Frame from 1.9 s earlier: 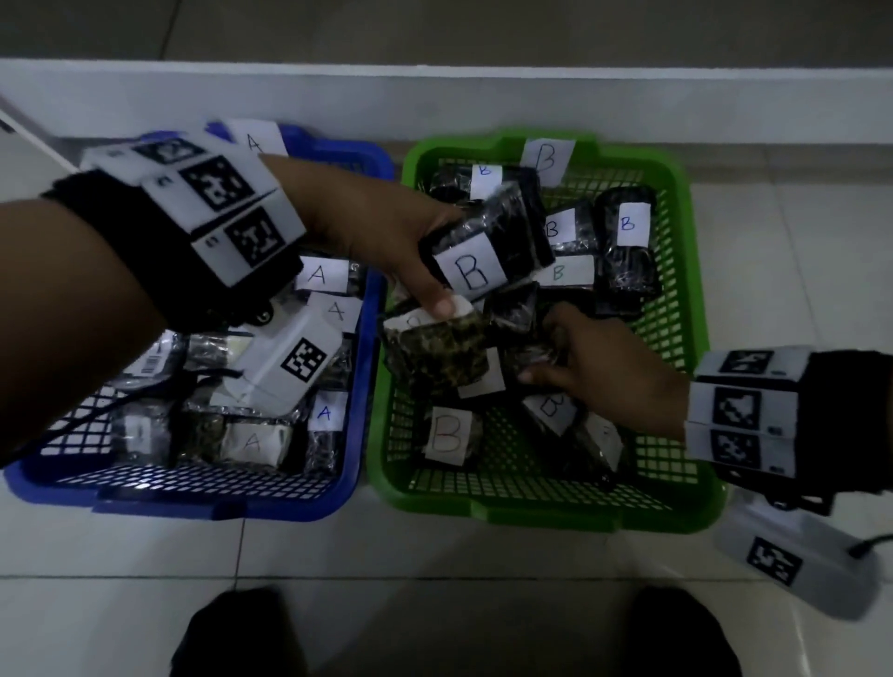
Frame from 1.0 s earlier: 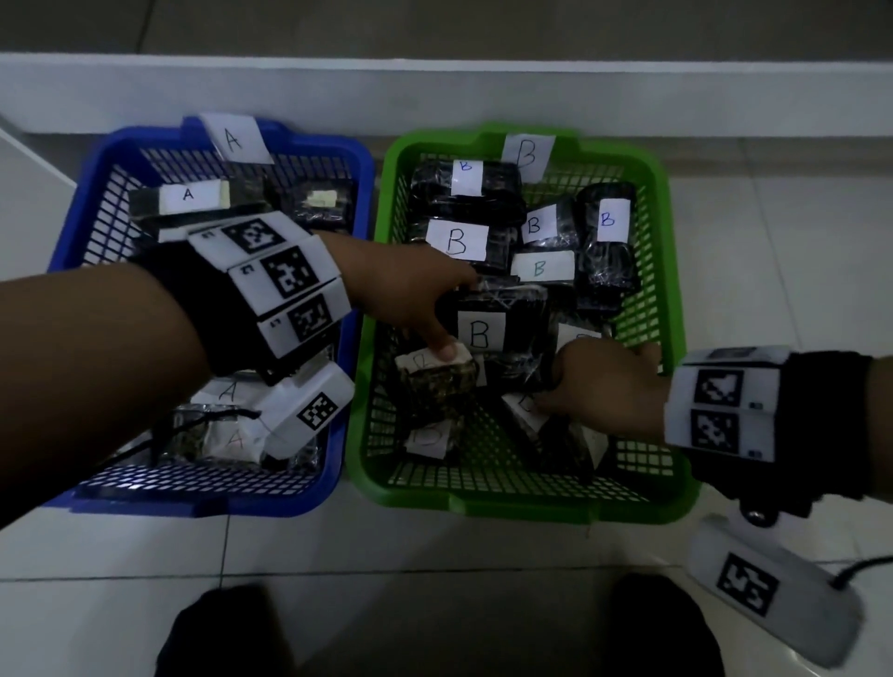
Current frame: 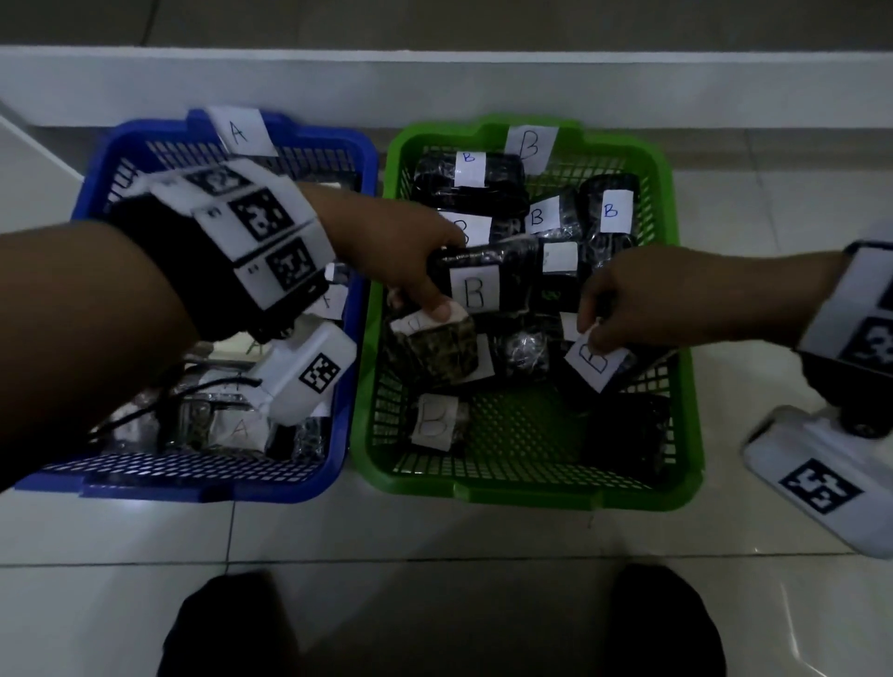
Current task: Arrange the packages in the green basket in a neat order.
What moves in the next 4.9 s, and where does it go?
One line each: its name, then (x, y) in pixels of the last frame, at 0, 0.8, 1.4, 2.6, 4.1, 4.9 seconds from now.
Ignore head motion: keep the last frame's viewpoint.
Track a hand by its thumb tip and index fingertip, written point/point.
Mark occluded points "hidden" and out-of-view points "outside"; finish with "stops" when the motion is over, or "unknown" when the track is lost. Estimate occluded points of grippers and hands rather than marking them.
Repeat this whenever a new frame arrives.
black package with large B label: (486, 282) (472, 250) (469, 251) (510, 373) (517, 377) (519, 376)
camouflage package with crumpled label: (435, 343) (420, 317) (422, 317) (452, 422) (436, 424) (436, 424)
black package with thin B label: (604, 363) (592, 380) (588, 420) (542, 429) stops
dark package with black B label: (571, 327) (571, 327) (571, 327) (571, 327) (591, 305) (567, 323)
dark package with wide label and small B: (628, 434) (628, 434) (628, 434) (632, 429) (472, 387) (474, 387)
left hand: (451, 317)/(454, 280) (438, 291)/(449, 257) (440, 295)/(457, 264) (469, 394)/(479, 340) (474, 368)/(477, 332) (475, 365)/(481, 331)
right hand: (580, 343)/(580, 337) (574, 349)/(613, 362) (574, 392)/(587, 384) (666, 434)/(581, 412) (590, 283)/(601, 236) (591, 349)/(574, 292)

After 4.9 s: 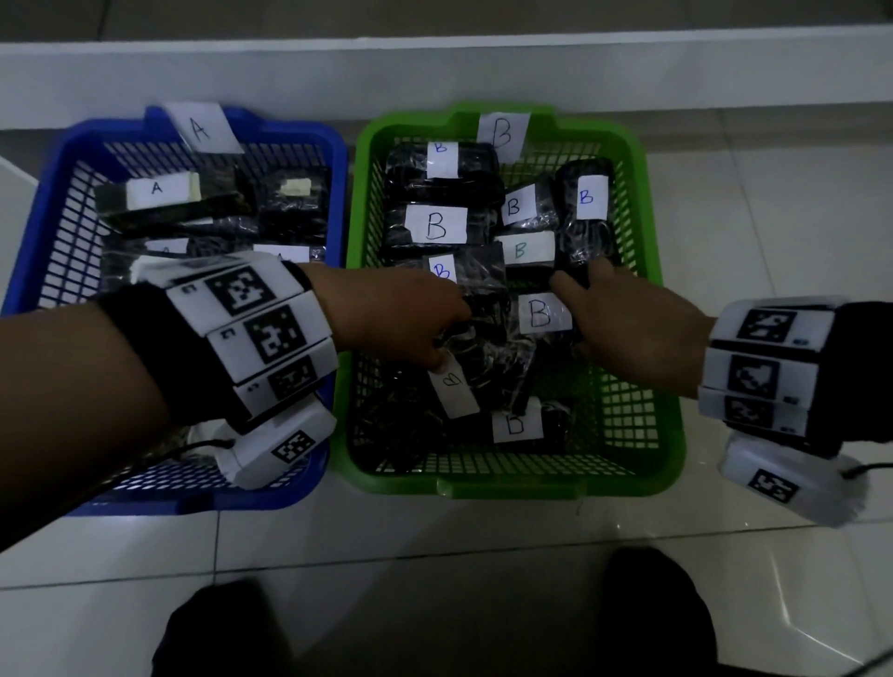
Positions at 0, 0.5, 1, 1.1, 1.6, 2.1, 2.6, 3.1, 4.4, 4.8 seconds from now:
black package with large B label: (500, 368) (506, 368) (483, 372) (483, 372) (525, 348) (573, 358) (559, 354) stops
camouflage package with crumpled label: (398, 426) (398, 426) (398, 426) (398, 426) (398, 426) (398, 426) (398, 426) (432, 425) (399, 308) (395, 285)
dark package with wide label and small B: (453, 382) (458, 385) (524, 324) (526, 304) (589, 228) (595, 266) (591, 298) (598, 393) (583, 410) (583, 410)
left hand: (455, 360)/(461, 325) (463, 360)/(466, 327) (510, 321)/(502, 301) (518, 299)/(495, 287) (498, 384)/(499, 313) (550, 376)/(568, 308) (496, 327)/(503, 315) (425, 421)/(462, 388) (395, 297)/(407, 269) (389, 280)/(396, 255)
right hand: (571, 338)/(552, 281) (605, 379)/(618, 346) (515, 288)/(505, 314) (520, 325)/(516, 325) (597, 234)/(582, 186) (604, 268)/(589, 225) (595, 288)/(592, 259) (588, 389)/(569, 357) (591, 358)/(597, 344) (439, 417)/(427, 393)

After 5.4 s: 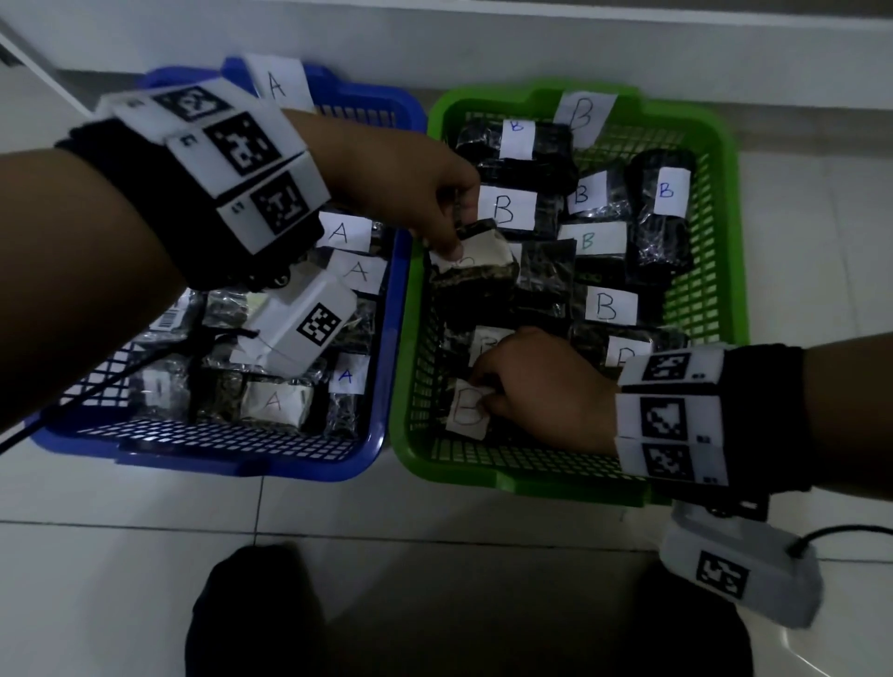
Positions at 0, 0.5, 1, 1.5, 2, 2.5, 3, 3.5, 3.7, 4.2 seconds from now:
camouflage package with crumpled label: (473, 267) (465, 281) (471, 410) stops
small package with red B label: (469, 409) (480, 408) (608, 312) (690, 341) (582, 402) (548, 419) stops
shiny wrapped package with B label: (490, 345) (490, 345) (525, 356) (527, 357) (530, 358) (510, 357) (510, 357) hidden hidden hidden
flat glossy package with narrow blue B label: (522, 264) (522, 264) (522, 264) (522, 264) (522, 264) (514, 264) (530, 310) (504, 347) stops
rounded black package with blue B label: (516, 144) (516, 144) (516, 144) (516, 144) (516, 144) (516, 144) (516, 144) (516, 144) (515, 146) (640, 161)
left hand: (463, 258)/(469, 231) (464, 267)/(476, 243) (490, 380)/(494, 366) (615, 401)/(619, 367) (471, 394)/(487, 373) (504, 274)/(522, 226) (505, 351)/(505, 289) (498, 335)/(496, 318) (521, 306)/(517, 286) (504, 300)/(517, 267)
right hand: (474, 391)/(467, 376) (495, 384)/(479, 366) (631, 302)/(624, 277) (701, 315)/(686, 300) (591, 381)/(575, 360) (549, 417)/(524, 375) (586, 329)/(585, 337) (562, 192)/(562, 141) (534, 186)/(538, 109) (656, 205)/(668, 151)

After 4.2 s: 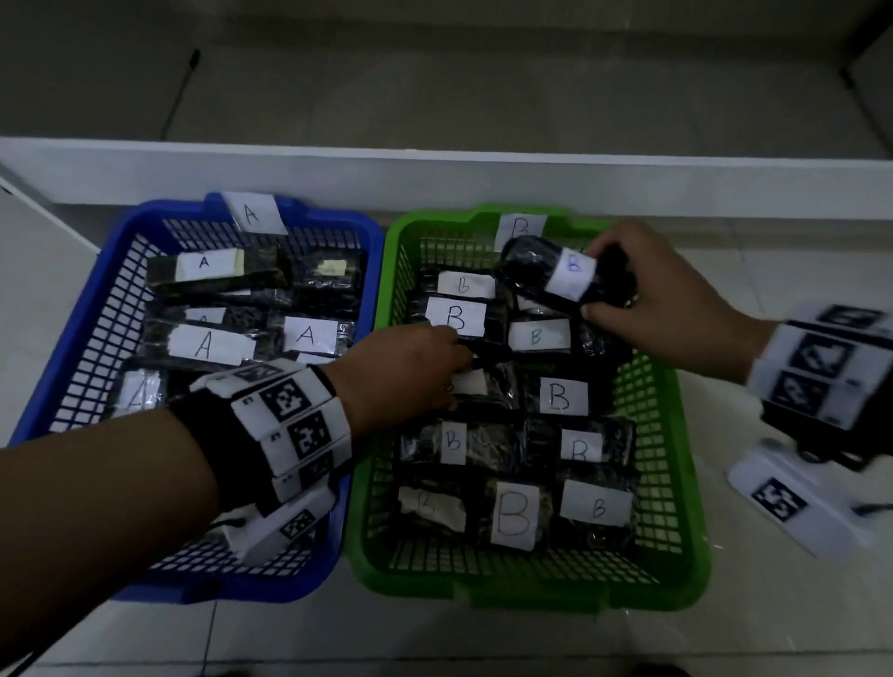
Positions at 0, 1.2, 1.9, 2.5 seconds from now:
rounded black package with blue B label: (567, 274) (575, 378) (576, 384) (579, 385)
black package with bold B on wide label: (456, 317) (475, 293) (460, 294) (461, 295)
left hand: (460, 395)/(472, 361) (456, 331)/(490, 311) (472, 411)/(529, 347) (477, 406)/(520, 334)
right hand: (586, 309)/(589, 265) (608, 397)/(585, 362) (581, 379)/(590, 356) (595, 342)/(582, 280)

